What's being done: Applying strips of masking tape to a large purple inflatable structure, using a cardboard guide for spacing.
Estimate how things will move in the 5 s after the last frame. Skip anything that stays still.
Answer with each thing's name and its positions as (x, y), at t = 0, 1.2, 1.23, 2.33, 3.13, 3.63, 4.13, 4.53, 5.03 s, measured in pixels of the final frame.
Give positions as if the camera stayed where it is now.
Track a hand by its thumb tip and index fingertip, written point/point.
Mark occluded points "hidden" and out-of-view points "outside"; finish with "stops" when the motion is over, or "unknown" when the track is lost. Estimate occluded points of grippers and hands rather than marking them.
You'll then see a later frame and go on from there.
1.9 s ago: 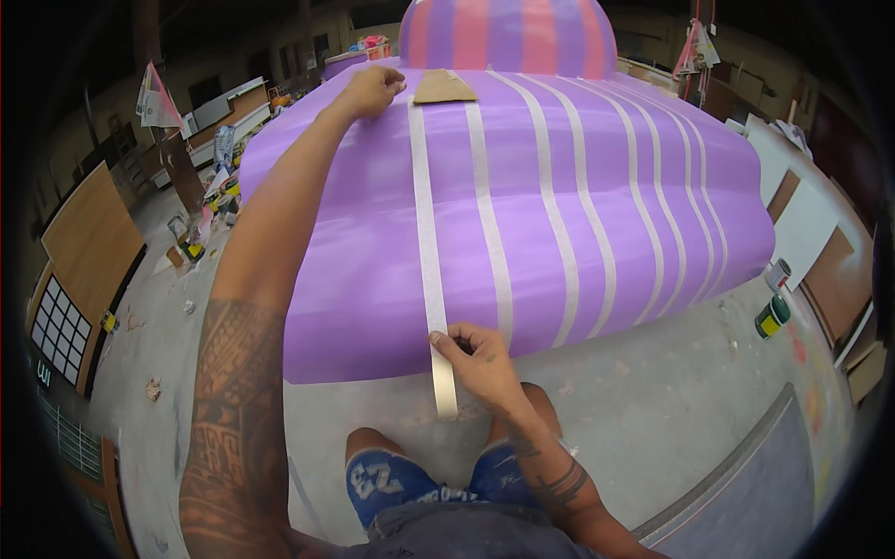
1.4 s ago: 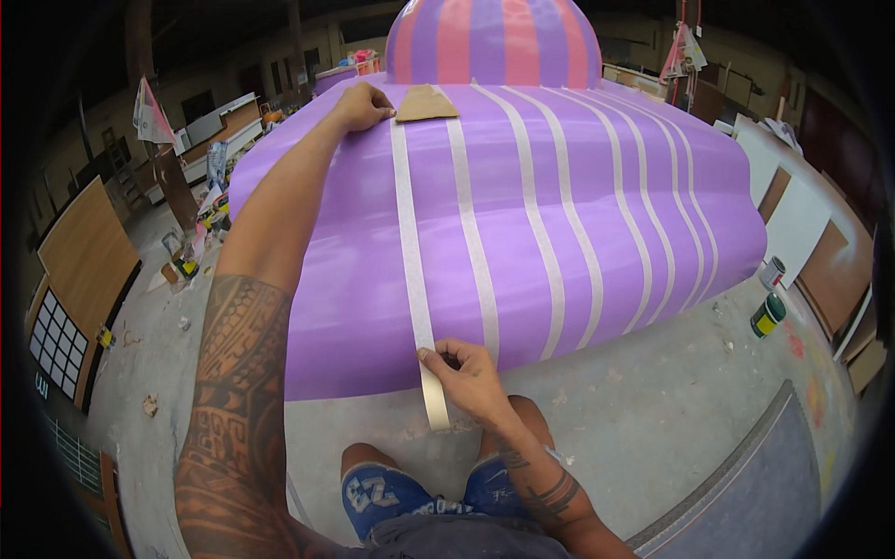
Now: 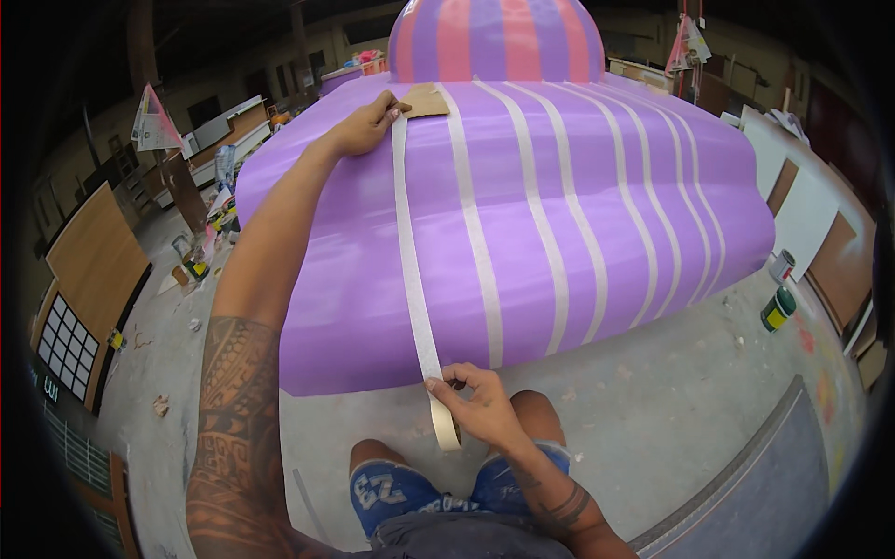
right hand: (429, 384)/(429, 383) (441, 376)/(442, 374) (441, 376)/(443, 373) (439, 377)/(439, 374) (436, 371)/(436, 371) stops

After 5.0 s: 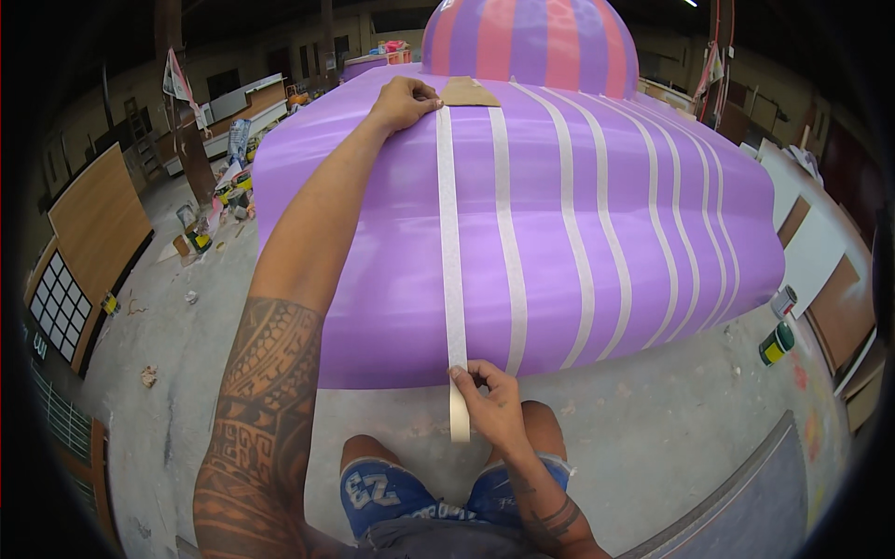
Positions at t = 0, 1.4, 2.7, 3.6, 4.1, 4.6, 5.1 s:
left hand: (441, 104)/(433, 99) (438, 126)/(437, 106) (450, 167)/(443, 108) (449, 180)/(445, 115) (451, 189)/(446, 120) (448, 196)/(445, 121) (451, 205)/(444, 126)

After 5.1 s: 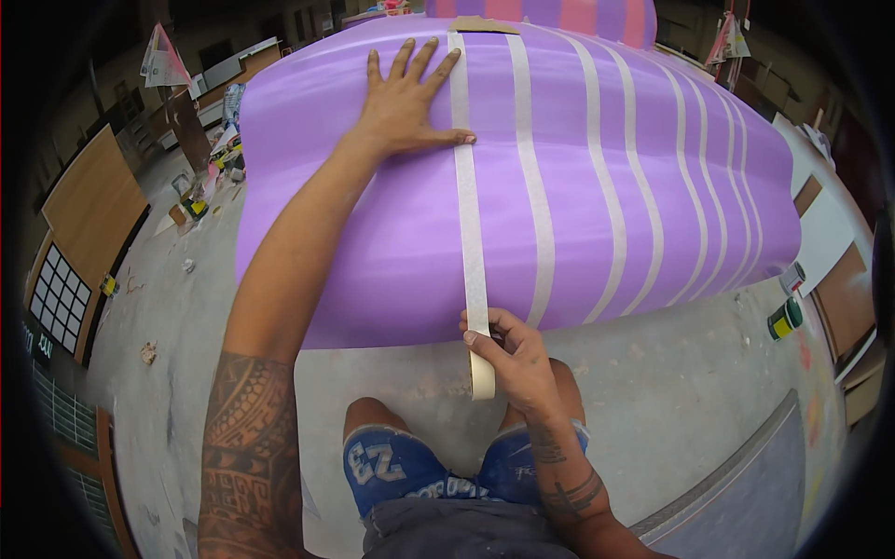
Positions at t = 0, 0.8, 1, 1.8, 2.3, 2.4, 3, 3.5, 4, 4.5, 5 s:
roll of masking tape: (482, 370) (488, 368) (492, 368) (486, 367) (481, 365) (481, 363) (480, 361) (488, 361) (493, 391) (487, 373) (485, 368)
left hand: (464, 137)/(456, 52) (466, 120)/(448, 59) (465, 124)/(448, 58) (466, 159)/(447, 67) (471, 187)/(441, 89) (471, 188)/(440, 90) (470, 218)/(463, 171) (486, 267)/(474, 194) (492, 280)/(475, 196) (491, 286)/(478, 199) (491, 288)/(478, 197)
right hand: (466, 336)/(462, 320) (475, 330)/(467, 308) (471, 331)/(469, 309) (473, 334)/(466, 320) (471, 335)/(465, 318) (470, 337)/(465, 321) (472, 352)/(488, 332) (486, 386)/(482, 387) (490, 400)/(489, 411) (480, 366)/(479, 378) (477, 354)/(475, 373)

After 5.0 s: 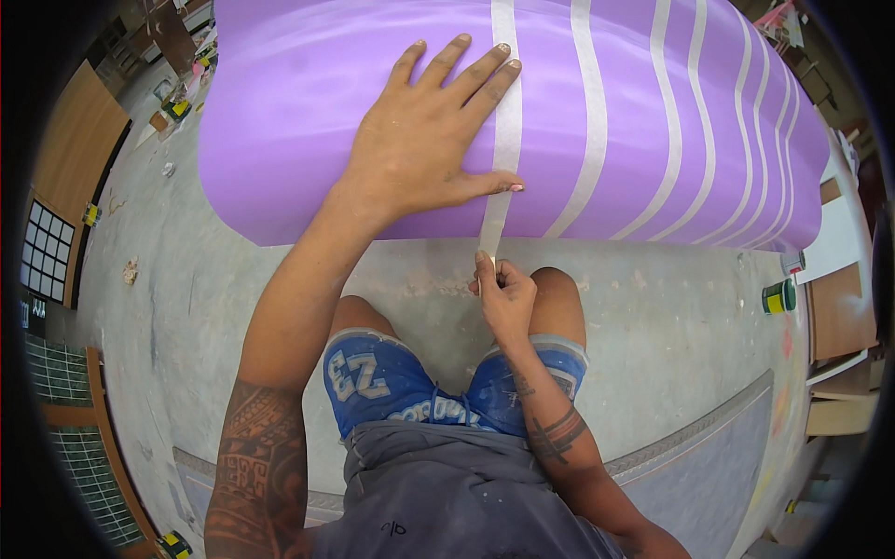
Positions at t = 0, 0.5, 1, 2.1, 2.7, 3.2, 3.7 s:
roll of masking tape: (488, 273) (487, 270) (487, 267) (483, 260) (481, 269) (480, 270) (471, 254)

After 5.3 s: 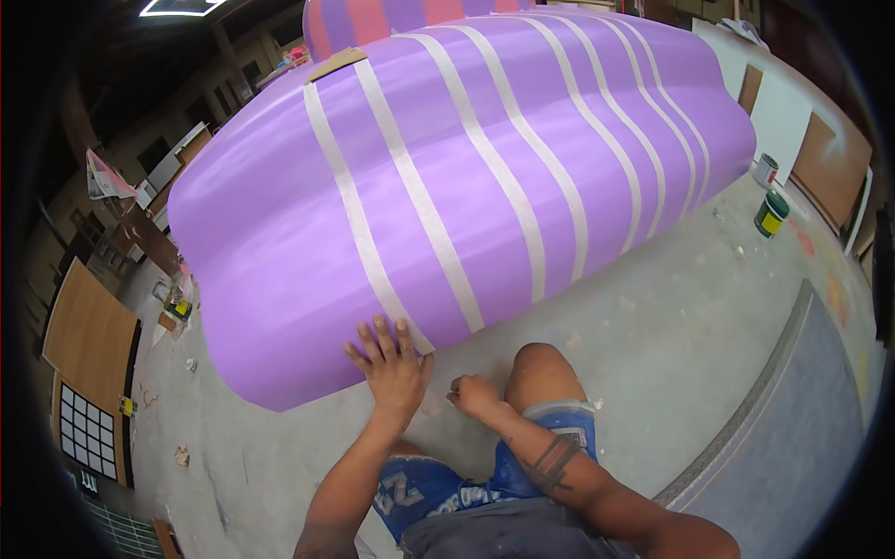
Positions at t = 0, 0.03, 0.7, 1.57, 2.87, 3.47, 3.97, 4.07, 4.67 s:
roll of masking tape: hidden hidden hidden (462, 420) (481, 428) stops
brown cardboard guide strip: (334, 63) (334, 63) (334, 63) (334, 63) (334, 63) (344, 58) (307, 58) (296, 71) (284, 96)
left hand: (430, 354)/(402, 321) (431, 356)/(403, 325) (447, 425)/(461, 430) (460, 419)/(458, 418) (463, 413)/(461, 412) (471, 412)/(470, 411) stops
right hand: (450, 398)/(456, 392) (449, 398)/(455, 392) (455, 411)/(460, 404) (463, 422)/(452, 409) (347, 99)/(345, 99) (374, 46)/(377, 43) (336, 35)/(339, 29) (316, 57)/(321, 49) (312, 95)/(318, 88)

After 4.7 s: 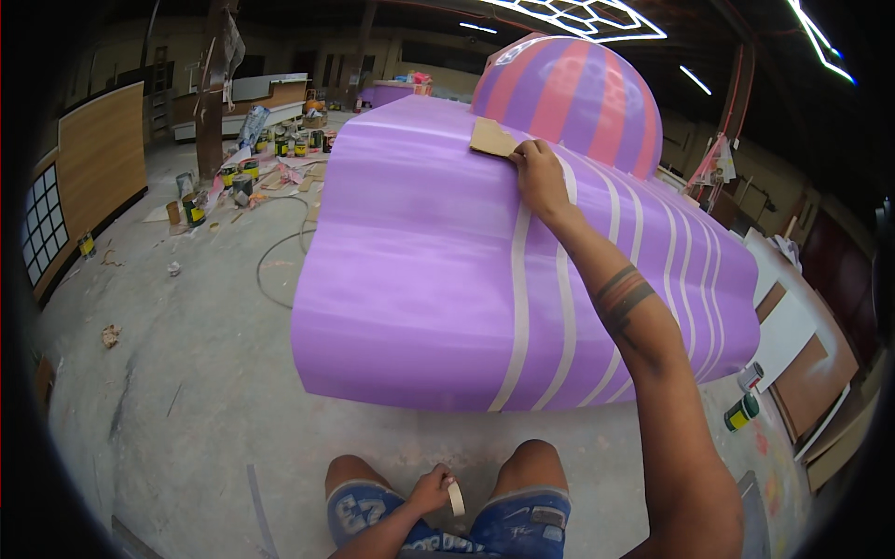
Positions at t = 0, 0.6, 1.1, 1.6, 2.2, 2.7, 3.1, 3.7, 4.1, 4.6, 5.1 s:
roll of masking tape: (454, 498) (453, 498) (452, 500) (450, 501) (448, 503) (446, 503) (444, 504) (436, 499) (429, 503) (439, 505) (430, 461)
brown cardboard guide strip: (495, 138) (489, 138) (496, 190) (491, 241) (491, 266) (483, 274) (474, 277) (412, 282) (396, 286) (507, 293) (498, 302)
left hand: (450, 478)/(447, 477) (450, 477)/(447, 476) (448, 480)/(445, 479) (445, 480)/(444, 479) (443, 481)/(443, 481) (443, 483)/(442, 483) (440, 483)/(440, 483) (428, 479)/(429, 478) (425, 480)/(424, 481) (431, 481)/(431, 483) (420, 435)/(421, 440)
right hand: (513, 156)/(518, 154) (511, 159)/(506, 153) (513, 263)/(509, 253) (503, 337)/(501, 324) (504, 377)/(503, 360) (488, 384)/(492, 370) (471, 397)/(478, 386) (463, 383)/(460, 351) (454, 392)/(472, 336) (489, 374)/(513, 358) (491, 386)/(520, 362)

